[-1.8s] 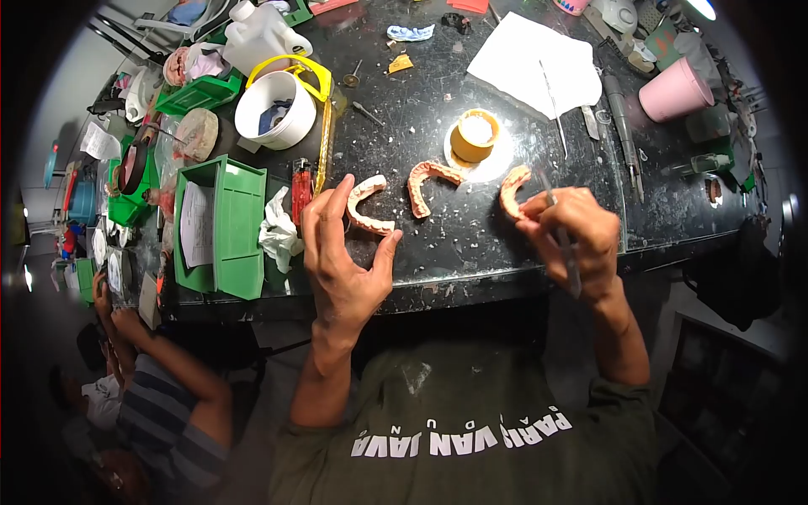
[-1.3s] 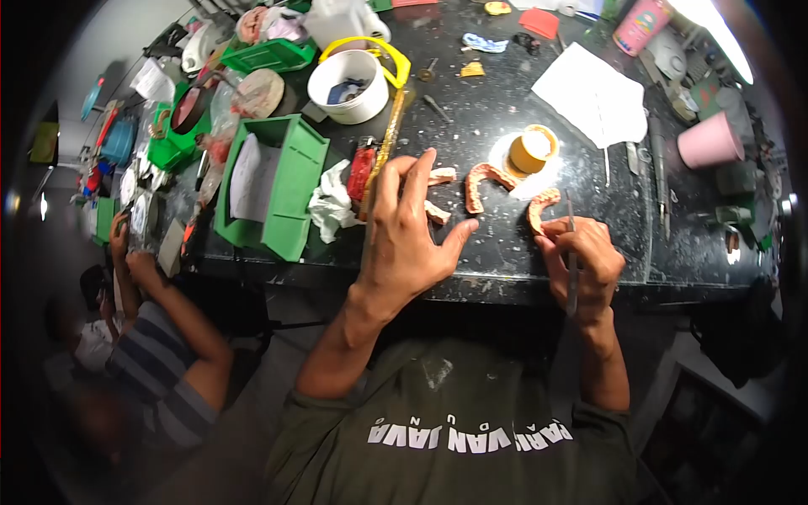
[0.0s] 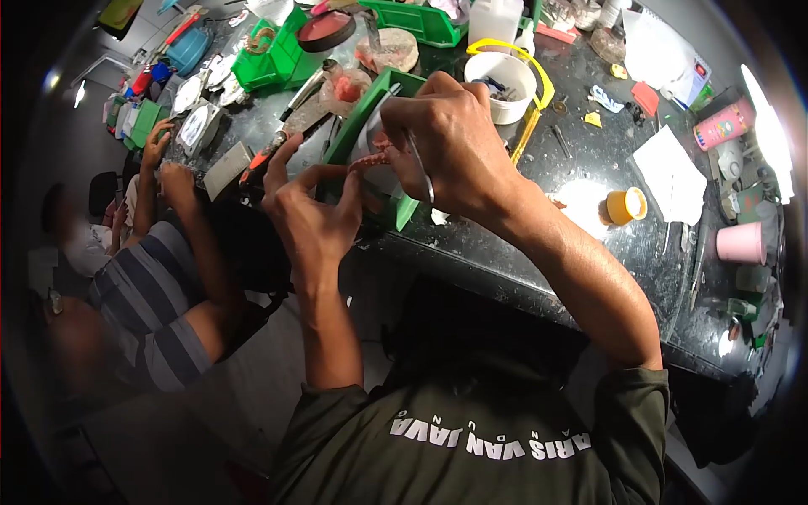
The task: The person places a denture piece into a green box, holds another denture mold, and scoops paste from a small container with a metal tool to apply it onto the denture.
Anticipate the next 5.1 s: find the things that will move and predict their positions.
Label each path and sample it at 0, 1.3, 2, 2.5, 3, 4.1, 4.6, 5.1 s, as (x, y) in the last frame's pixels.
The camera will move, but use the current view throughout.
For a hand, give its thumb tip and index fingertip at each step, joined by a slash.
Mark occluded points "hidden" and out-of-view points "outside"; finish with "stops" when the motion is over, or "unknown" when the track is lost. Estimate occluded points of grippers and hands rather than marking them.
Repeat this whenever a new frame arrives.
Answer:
green plastic bin: (372, 136) (393, 145) (392, 149) (360, 152) (309, 168) (311, 172) (334, 169) (364, 168)
metal scalpel tool: (419, 164) (578, 272) (585, 278) (583, 279) hidden (582, 279) stops
pink denture arch piece: (367, 162) (360, 166) (365, 183) (335, 197) (291, 213) (288, 211) (310, 202) (333, 205)
pink denture arch piece: (383, 144) (387, 137) (379, 145) (343, 144) (290, 166) (290, 169) (329, 162) (344, 159)
left hand: (352, 172)/(343, 167) (356, 186)/(345, 176) (419, 210)/(325, 180) (391, 227)/(274, 215) (347, 230)/(235, 237) (349, 224)/(239, 222) (355, 220)/(248, 210) (392, 233)/(281, 228)
right hand: (403, 150)/(397, 140) (561, 240)/(571, 241) (561, 260)/(575, 271) (560, 262)/(571, 270) unknown

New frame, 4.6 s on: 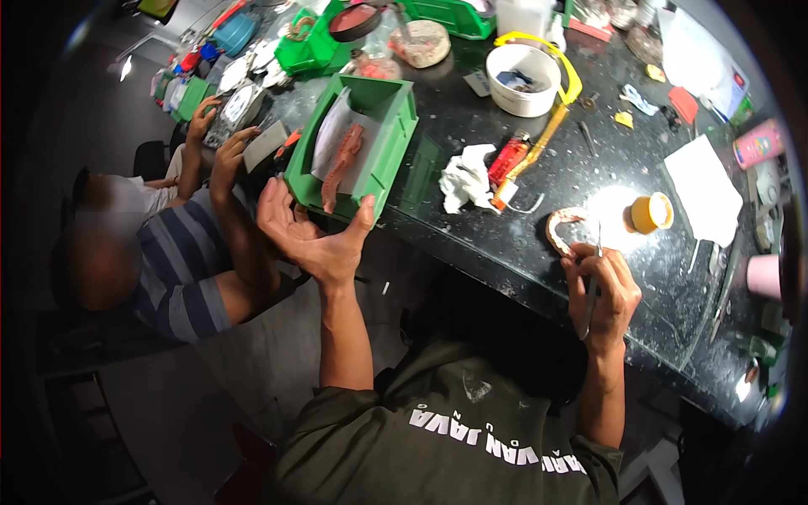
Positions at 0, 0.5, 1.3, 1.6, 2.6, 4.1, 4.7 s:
green plastic bin: (353, 149) (381, 150) (405, 149) (429, 151) (423, 142) stops
metal scalpel tool: (593, 281) (593, 279) (593, 283) (593, 283) (596, 275) (737, 401) (737, 401)
pink denture arch piece: (335, 179) (353, 183) (385, 184) (412, 185) (411, 189) hidden hidden
pink denture arch piece: (350, 143) (363, 141) (396, 143) (425, 147) (419, 150) hidden hidden
left hand: (368, 198)/(270, 180) (404, 214)/(296, 197) (423, 216)/(314, 191) (451, 218)/(345, 183) (427, 223)/(401, 206) (389, 197)/(321, 163) (392, 204)/(320, 174)

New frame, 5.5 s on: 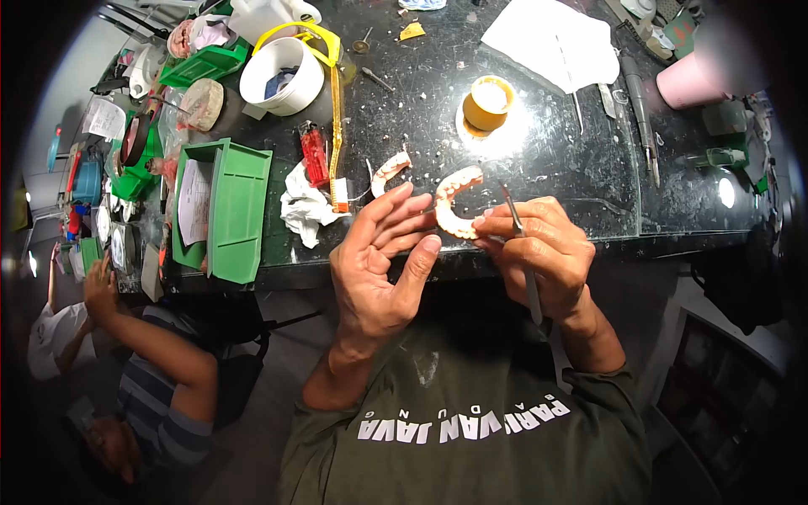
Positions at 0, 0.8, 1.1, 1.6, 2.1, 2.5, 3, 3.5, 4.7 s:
metal scalpel tool: (525, 256) (626, 163) (597, 84) (561, 87) (548, 78) (557, 84) (540, 95) (537, 98) (563, 100)
denture mold with cream teeth: (448, 202) (436, 124) (442, 66) (459, 88) (457, 89) (456, 86) (455, 92) (456, 93) (450, 88)
left hand: (435, 239)/(402, 184) (442, 163)/(425, 86) (445, 84)/(439, 32) (461, 104)/(455, 46) (461, 104)/(454, 47) (456, 98)/(449, 46) (447, 99)/(451, 55) (451, 99)/(453, 52) (446, 98)/(443, 50)
right hand: (483, 241)/(502, 251) (592, 122)/(570, 86) (549, 50)/(522, 63) (511, 64)/(521, 85) (517, 58)/(522, 81) (558, 69)/(540, 78) (519, 99)/(512, 81) (514, 101)/(509, 81) (542, 79)/(538, 89)

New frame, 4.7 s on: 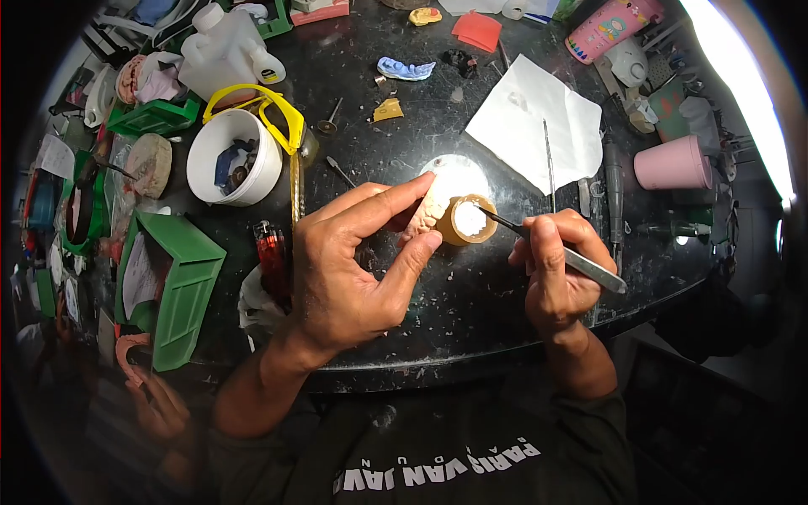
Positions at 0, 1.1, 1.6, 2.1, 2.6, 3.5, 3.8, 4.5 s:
metal scalpel tool: (552, 247) (535, 267) (529, 266) (530, 270) stops
right hand: (535, 219)/(527, 228) (492, 269)/(501, 245) (486, 266)/(496, 243) (484, 268)/(494, 248) (488, 264)/(498, 244) (484, 269)/(495, 250) (490, 265)/(501, 245) (483, 270)/(495, 250)

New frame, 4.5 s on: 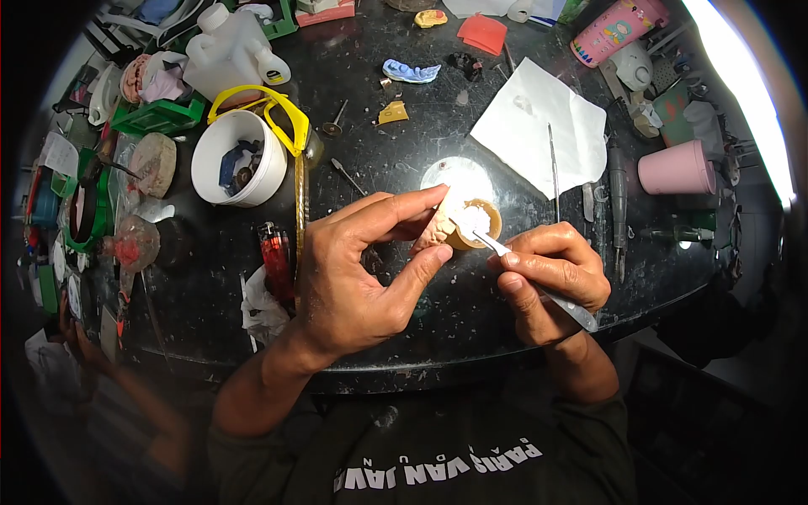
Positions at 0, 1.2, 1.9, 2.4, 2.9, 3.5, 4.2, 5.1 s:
metal scalpel tool: (534, 278) (539, 279) (553, 249) (544, 246) (545, 256) (526, 270) stops
right hand: (487, 275)/(498, 256) (495, 273)/(506, 256) (521, 223)/(522, 231) (509, 220)/(510, 234) (523, 253)/(530, 236) (487, 272)/(500, 253) (492, 268)/(505, 252) (486, 277)/(498, 260)

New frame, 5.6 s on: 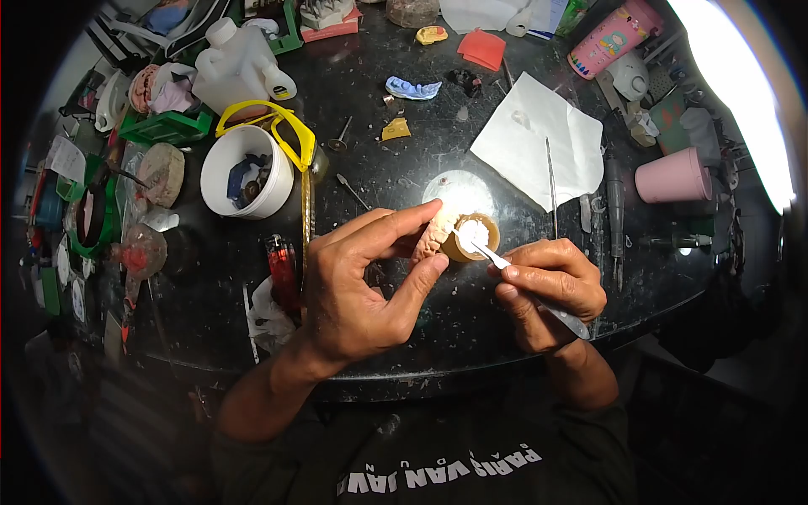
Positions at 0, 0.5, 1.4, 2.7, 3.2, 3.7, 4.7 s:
metal scalpel tool: (528, 288) (529, 288) (540, 260) (520, 278) (519, 278) (525, 279) (515, 281)
right hand: (486, 285)/(499, 270) (489, 288)/(500, 272) (510, 240)/(515, 246) (486, 283)/(498, 263) (483, 284)/(497, 267) (488, 280)/(502, 263) (479, 286)/(492, 268)

